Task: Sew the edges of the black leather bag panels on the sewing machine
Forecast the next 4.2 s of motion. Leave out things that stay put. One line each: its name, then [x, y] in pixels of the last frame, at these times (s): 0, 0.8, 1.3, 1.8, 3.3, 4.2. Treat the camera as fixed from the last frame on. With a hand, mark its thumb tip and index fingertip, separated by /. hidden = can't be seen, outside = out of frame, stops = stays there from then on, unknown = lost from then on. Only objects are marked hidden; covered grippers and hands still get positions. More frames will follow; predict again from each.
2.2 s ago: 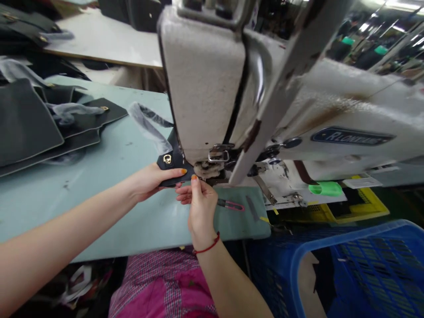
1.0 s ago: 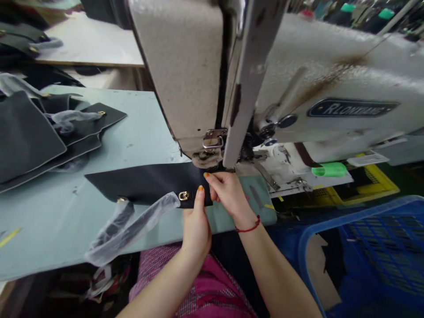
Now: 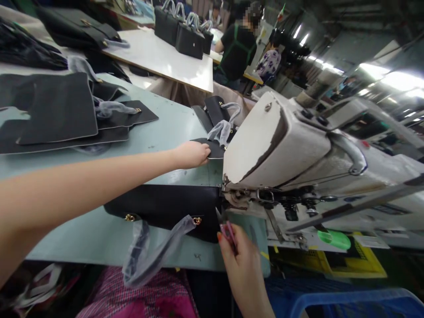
black leather bag panel with wrapped handle: [166, 207] [166, 207] [160, 201] [148, 213] [144, 205] [147, 200]
pink thread snips: [227, 230] [238, 237] [245, 241] stops
right hand: [222, 235]/[220, 231] [238, 245]/[237, 234] [215, 214]/[215, 230] [215, 216]/[213, 231] [217, 233]/[215, 248] [211, 230]/[208, 244]

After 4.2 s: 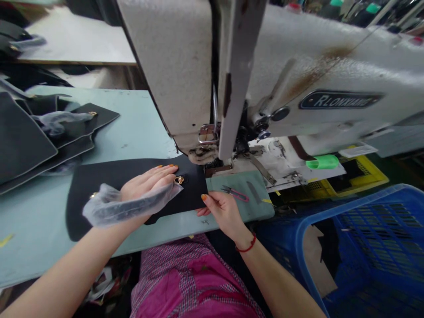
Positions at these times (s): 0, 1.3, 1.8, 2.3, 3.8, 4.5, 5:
black leather bag panel with wrapped handle: [138, 193] [147, 182] [160, 185] [156, 185] [154, 178] [164, 198] [170, 212]
right hand: [201, 195]/[205, 208] [197, 167]/[199, 185] [197, 168]/[200, 187] [201, 172]/[201, 187] [202, 207]/[202, 219] [204, 210]/[203, 218] [201, 177]/[196, 190]

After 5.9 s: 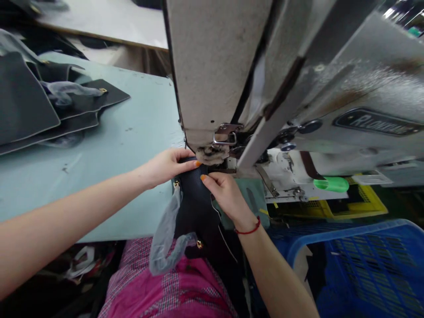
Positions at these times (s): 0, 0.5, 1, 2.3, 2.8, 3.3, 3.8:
black leather bag panel with wrapped handle: [202, 216] [191, 224] [192, 232] [191, 229] [191, 212] [188, 202] [185, 189]
right hand: [202, 178]/[212, 192] [201, 212]/[196, 214] [199, 212]/[204, 228] [200, 197]/[206, 211] [199, 181]/[203, 194] [199, 172]/[199, 187] [205, 168]/[204, 183]

